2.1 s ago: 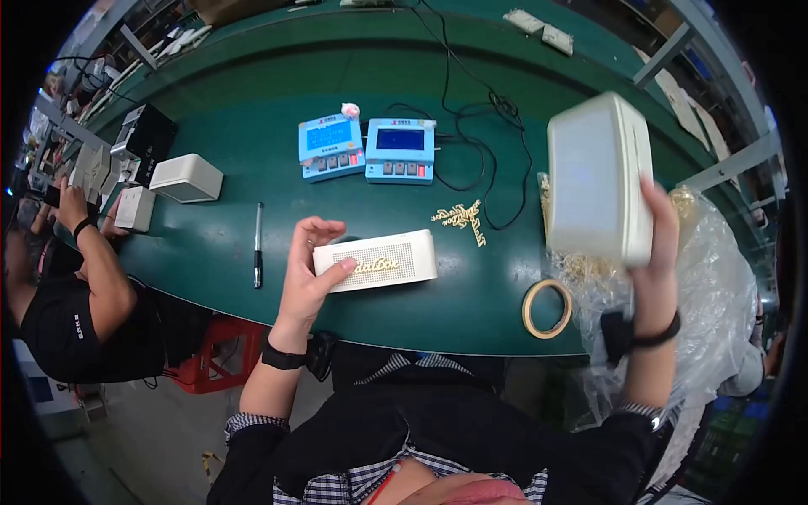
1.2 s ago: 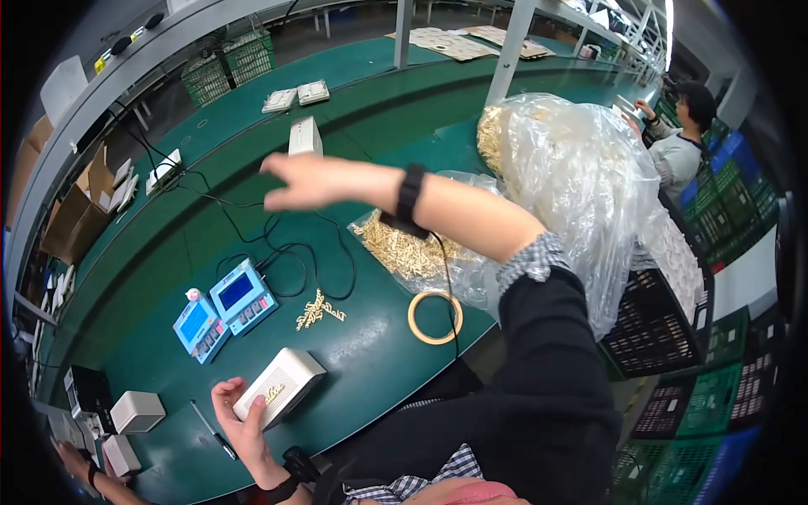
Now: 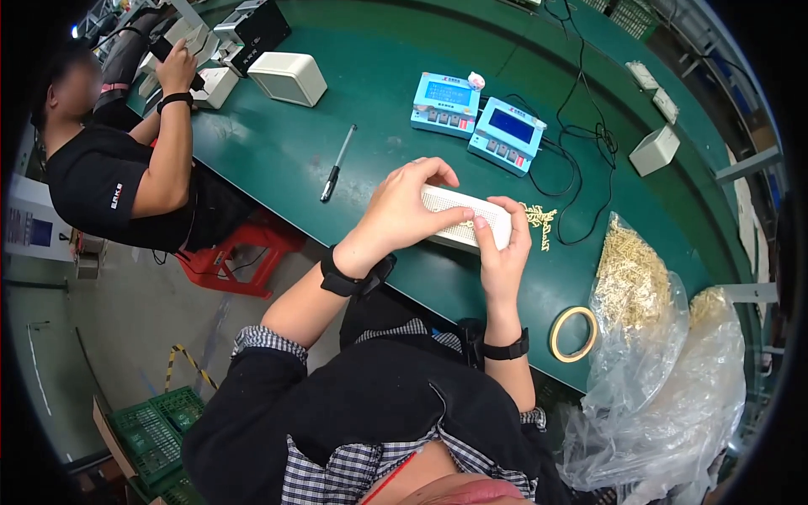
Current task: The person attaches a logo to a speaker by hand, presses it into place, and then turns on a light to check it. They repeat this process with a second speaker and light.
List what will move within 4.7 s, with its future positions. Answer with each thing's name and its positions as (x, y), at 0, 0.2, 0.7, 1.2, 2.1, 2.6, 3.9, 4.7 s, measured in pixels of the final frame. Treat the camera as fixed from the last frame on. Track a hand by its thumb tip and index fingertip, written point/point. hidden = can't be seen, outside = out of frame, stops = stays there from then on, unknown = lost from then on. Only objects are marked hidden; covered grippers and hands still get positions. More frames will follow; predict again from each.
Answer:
cream speaker with light panel: (465, 218) (465, 221) (453, 230) (436, 285) (432, 282) (465, 253) (497, 281) (453, 283)
left hand: (465, 214)/(449, 185) (465, 215)/(450, 185) (449, 218)/(433, 170) (399, 297)/(455, 244) (410, 295)/(464, 246) (427, 287)/(443, 286) (433, 290)/(492, 272) (441, 280)/(490, 236)
right hand: (477, 215)/(489, 199) (480, 216)/(492, 201) (472, 230)/(491, 213) (444, 314)/(448, 268) (443, 306)/(446, 259) (456, 305)/(475, 302) (463, 315)/(480, 281) (463, 297)/(509, 257)

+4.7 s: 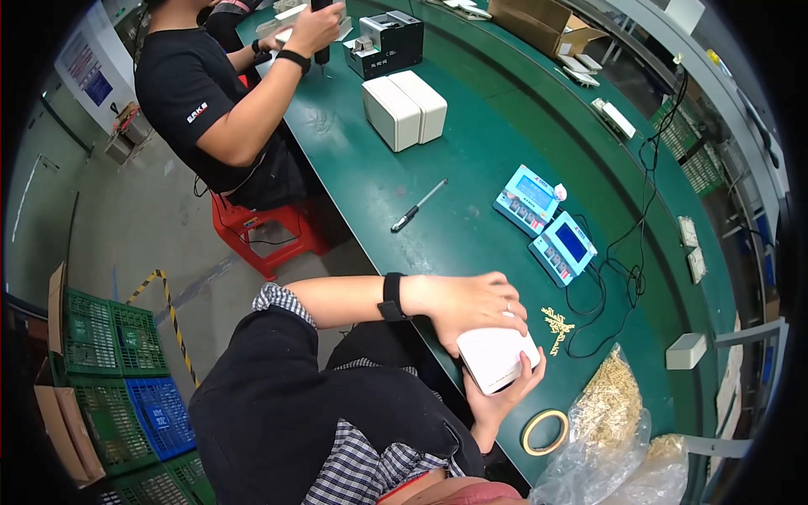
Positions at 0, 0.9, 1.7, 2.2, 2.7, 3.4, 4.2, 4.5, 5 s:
cream speaker with light panel: (419, 105) (404, 107) (475, 197) (490, 238) (493, 253) (493, 253) (493, 253) (493, 253) (477, 242)
cream speaker with light panel: (390, 115) (377, 104) (435, 193) (481, 278) (489, 297) stops
gold script logo: hidden hidden hidden (585, 338) (564, 314) (512, 224) (515, 255) (496, 253) (494, 255)
left hand: (462, 345)/(521, 327) (412, 106)/(390, 72) (425, 200)/(471, 138) (449, 280)/(513, 229) (508, 317)/(563, 276) (503, 221)/(527, 212) (503, 218)/(512, 194) (462, 223)/(463, 212) (479, 235)/(477, 226)
right hand: (471, 367)/(526, 350) (458, 376)/(491, 357) (551, 331)/(561, 314) (581, 346)/(590, 340) (555, 330)/(573, 313) (589, 256)/(584, 233) (529, 267)/(529, 261) (510, 262)/(510, 256) (507, 257)/(509, 256)

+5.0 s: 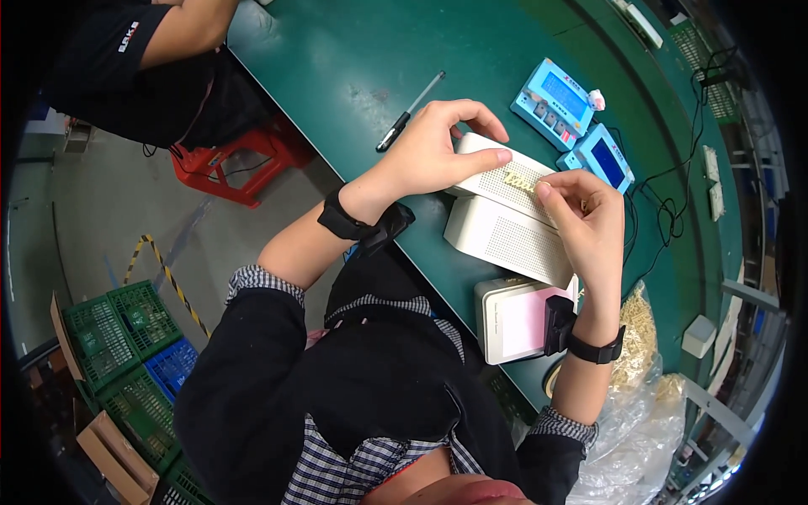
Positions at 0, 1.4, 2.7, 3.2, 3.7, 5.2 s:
gold script logo: (521, 183) (527, 182) (525, 183) (518, 179) (532, 170) (524, 172)
right hand: (540, 188)/(541, 185) (538, 183)/(540, 187) (535, 184)/(551, 184) (535, 176)/(544, 177) (559, 185)/(557, 171) (519, 249)/(524, 239)

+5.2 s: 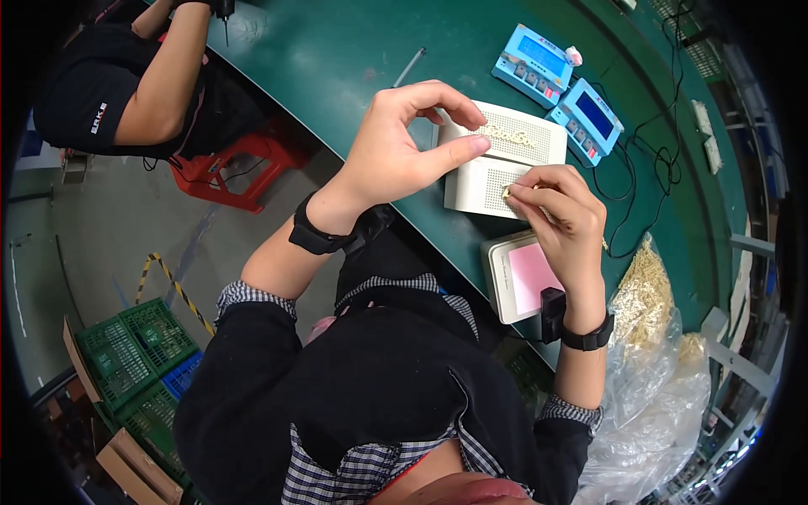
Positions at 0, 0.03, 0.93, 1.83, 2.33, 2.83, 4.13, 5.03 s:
cream speaker with light panel: (528, 275) (528, 275) (528, 275) (528, 275) (528, 275) (528, 275) (575, 275) (593, 285)
cream speaker with light panel: (496, 188) (496, 188) (512, 188) (520, 189) (525, 195) (523, 195) (530, 214) (530, 214)
gold script logo: (511, 192) (510, 191) (527, 195) (526, 192) (532, 194) (513, 192) stops
left hand: (477, 143)/(477, 121) (477, 144)/(478, 121) (496, 187)/(502, 125) (511, 190)/(509, 102) (521, 189)/(502, 89) (517, 186)/(481, 85) (527, 349)/(607, 226) (548, 353)/(613, 230)
right hand: (516, 200)/(519, 188) (516, 200)/(520, 189) (534, 226)/(527, 196) (532, 188)/(553, 134) (537, 191)/(555, 138) (541, 194)/(567, 142) (593, 376)/(600, 277) (566, 343)/(588, 264)

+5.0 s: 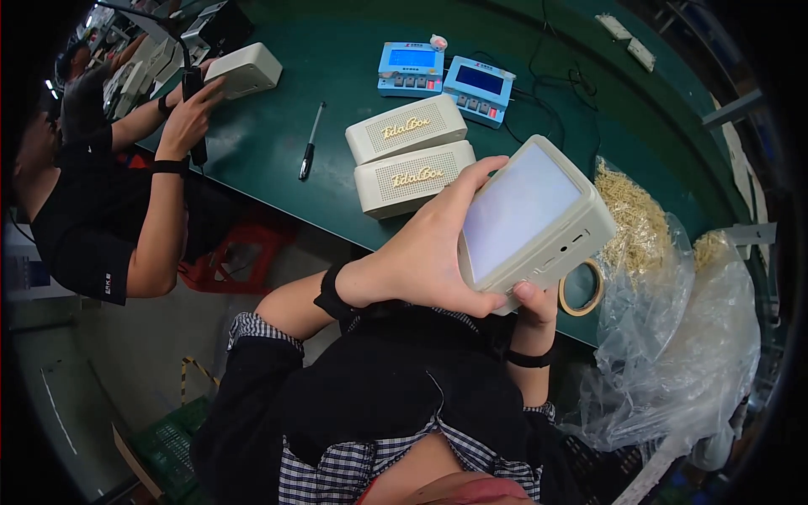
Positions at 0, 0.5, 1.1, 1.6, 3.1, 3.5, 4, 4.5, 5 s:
cream speaker with light panel: (533, 223) (535, 226) (539, 232) (531, 234) (725, 231) (724, 233) (726, 221) (735, 221) (733, 203)
cream speaker with light panel: (414, 179) (414, 179) (414, 179) (414, 179) (442, 251) (437, 245) (435, 246) (459, 246) (467, 243)
left hand: (499, 301)/(502, 160) (502, 313)/(501, 158) (504, 323)/(508, 174) (498, 315)/(505, 186) (431, 280)/(468, 231) (414, 242)/(441, 248) (409, 255)/(465, 249) (427, 255)/(493, 241) (430, 268)/(509, 230)
right hand: (517, 285)/(520, 207) (508, 294)/(508, 230) (512, 297)/(511, 225) (525, 293)/(523, 222) (747, 271)/(733, 140) (758, 232)/(733, 148) (751, 256)/(730, 145) (757, 267)/(733, 150) (755, 236)/(737, 136)

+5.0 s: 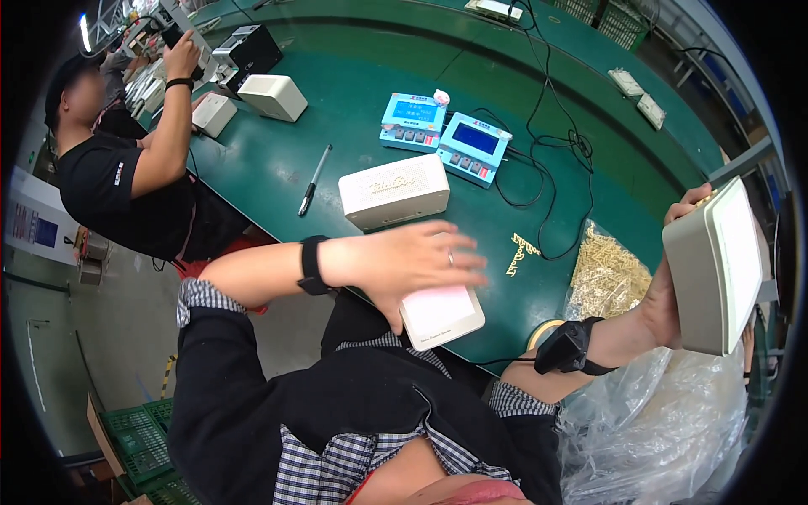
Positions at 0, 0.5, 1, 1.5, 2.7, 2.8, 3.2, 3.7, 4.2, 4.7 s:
cream speaker with light panel: (715, 268) (721, 272) (734, 288) (658, 168) (648, 171) stops
cream speaker with light panel: (394, 192) (388, 207) (372, 213) (367, 214) (373, 216) (377, 217) (378, 216) (389, 230) (385, 253) (385, 253)
cream speaker with light panel: (438, 297) (429, 296) (429, 296) (429, 296) (429, 296) (429, 296) (439, 291) (479, 257) stops
cream speaker with light panel: (273, 97) (273, 97) (273, 97) (273, 97) (273, 97) (273, 97) (273, 97) (273, 97) (273, 97) (338, 107)
left hand: (400, 315)/(479, 289) (356, 218)/(373, 187) (376, 239)/(391, 202) (393, 229)/(392, 195) (402, 238)/(397, 199) (405, 238)/(401, 200) (404, 242)/(402, 204) (391, 283)/(405, 199) (281, 115)/(288, 75) (313, 123)/(330, 79)
right hand: (739, 302)/(726, 195) (721, 328)/(733, 255) (737, 349)/(753, 247) (689, 180)/(671, 161) (496, 280)/(505, 190) (435, 350)/(438, 267) (418, 326)/(433, 254) (450, 277)/(484, 222) (477, 263)/(501, 222) (534, 273)/(537, 265)

